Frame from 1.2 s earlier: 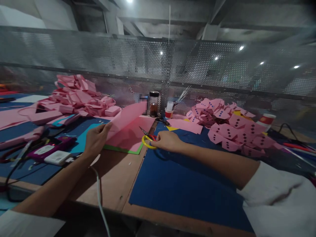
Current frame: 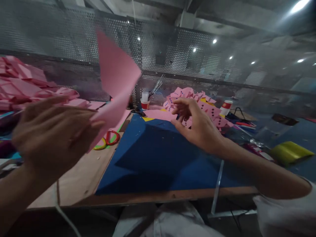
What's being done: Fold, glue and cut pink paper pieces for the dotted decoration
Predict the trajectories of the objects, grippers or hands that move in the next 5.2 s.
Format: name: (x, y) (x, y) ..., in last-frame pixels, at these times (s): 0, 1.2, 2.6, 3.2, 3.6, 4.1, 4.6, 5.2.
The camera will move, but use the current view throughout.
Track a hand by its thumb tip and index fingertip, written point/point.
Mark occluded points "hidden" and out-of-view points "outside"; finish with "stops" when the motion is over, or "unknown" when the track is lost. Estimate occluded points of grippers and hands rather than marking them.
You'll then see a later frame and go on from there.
pink paper sheet: (117, 89) (164, 155) (179, 169) (159, 156) (159, 154) (156, 153) (156, 148) (154, 145)
left hand: (98, 121)/(91, 124) (168, 180)/(172, 177) (155, 178)/(164, 164) (154, 183)/(160, 176) (158, 198)/(172, 186) (180, 189)/(185, 167) (180, 182)/(186, 159) (177, 176)/(184, 161)
right hand: (174, 121)/(172, 102) (188, 170)/(186, 173) (222, 174)/(224, 168) (196, 184)/(189, 177) (190, 172)/(189, 172) (197, 166)/(194, 159) (198, 169)/(194, 165) (195, 161)/(193, 161)

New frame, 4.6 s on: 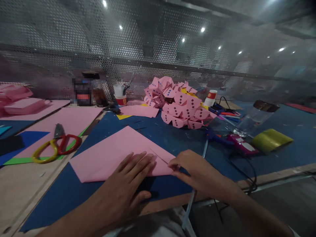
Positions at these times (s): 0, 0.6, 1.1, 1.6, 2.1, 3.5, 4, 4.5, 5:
pink paper sheet: (123, 153) (121, 149) (120, 148) stops
left hand: (150, 192)/(158, 164) (145, 186)/(154, 166) (144, 185)/(153, 161) (143, 183)/(150, 158) (140, 181)/(149, 157) (141, 177)/(149, 155) stops
right hand: (172, 173)/(169, 168) (170, 164)/(168, 163) (171, 166)/(170, 161) (175, 161)/(173, 159) (180, 154)/(179, 154) (179, 157)/(177, 158) stops

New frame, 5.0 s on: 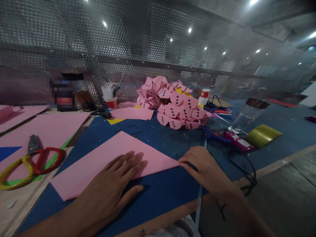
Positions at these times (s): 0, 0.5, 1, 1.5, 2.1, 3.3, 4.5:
left hand: (141, 187)/(148, 160) (141, 188)/(148, 161) (141, 188)/(149, 163) (142, 188)/(149, 163) (141, 192)/(152, 167) stops
right hand: (181, 163)/(179, 165) (181, 163)/(180, 164) (181, 163)/(179, 164) (181, 163)/(179, 164) (183, 161)/(180, 160) (183, 159)/(180, 159) (159, 179)/(154, 174)

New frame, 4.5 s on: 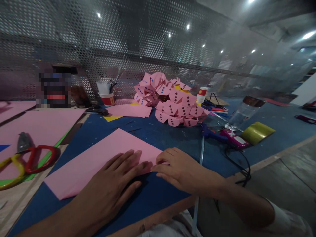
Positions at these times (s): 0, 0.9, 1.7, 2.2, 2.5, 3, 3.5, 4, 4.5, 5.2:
pink paper sheet: (111, 155) (112, 155) (112, 155) (112, 155) (111, 155) (110, 156) (111, 156) (115, 156) (118, 156) (119, 155)
left hand: (139, 182)/(149, 163) (139, 185)/(150, 170) (141, 191)/(151, 170) (141, 190)/(151, 171) (142, 192)/(150, 171) (142, 190)/(151, 171) (141, 189)/(151, 171) (144, 185)/(151, 170) (152, 166)/(151, 168) (147, 169)/(151, 166)
right hand: (158, 176)/(153, 171) (159, 176)/(152, 173) (157, 176)/(155, 174) (165, 172)/(164, 171) (159, 165)/(161, 166) (172, 163)/(168, 162) (184, 160)/(173, 160) (163, 164)/(160, 166) (160, 164)/(159, 164) (161, 164)/(158, 164)

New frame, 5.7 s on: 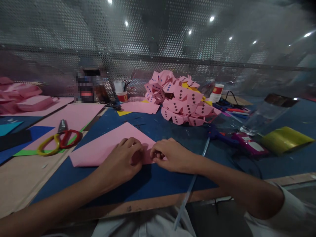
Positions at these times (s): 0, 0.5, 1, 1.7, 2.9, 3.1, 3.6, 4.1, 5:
pink paper sheet: (120, 143) (121, 144) (123, 144) (124, 147) (123, 148) (123, 147) (122, 147) (118, 148) (114, 145)
left hand: (137, 160)/(143, 156) (133, 161)/(139, 153) (126, 162)/(133, 149) (111, 163)/(117, 148) (86, 166)/(98, 148) (84, 167)/(97, 149) (78, 166)/(94, 150) (123, 172)/(136, 164) (124, 173)/(138, 163)
right hand: (157, 158)/(153, 159) (157, 158)/(153, 159) (158, 158)/(153, 159) (158, 158)/(154, 160) (158, 159)/(154, 160) (157, 159)/(154, 160) (158, 159)/(153, 160) (157, 159)/(153, 160) (138, 160)/(138, 160)

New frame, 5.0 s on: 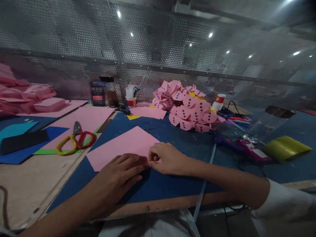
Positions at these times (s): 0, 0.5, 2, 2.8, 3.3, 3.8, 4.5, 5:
pink paper sheet: (131, 147) (131, 148) (136, 148) (135, 148) (135, 148) (136, 149) stops
left hand: (141, 174)/(152, 165) (141, 174)/(151, 168) (142, 174)/(151, 165) (149, 162)/(151, 154) (139, 164)/(143, 151) (128, 165)/(132, 150) (110, 164)/(115, 151) (100, 165)/(109, 150)
right hand: (152, 162)/(152, 162) (158, 166)/(155, 162) (191, 156)/(179, 156) (177, 157)/(170, 161) stops

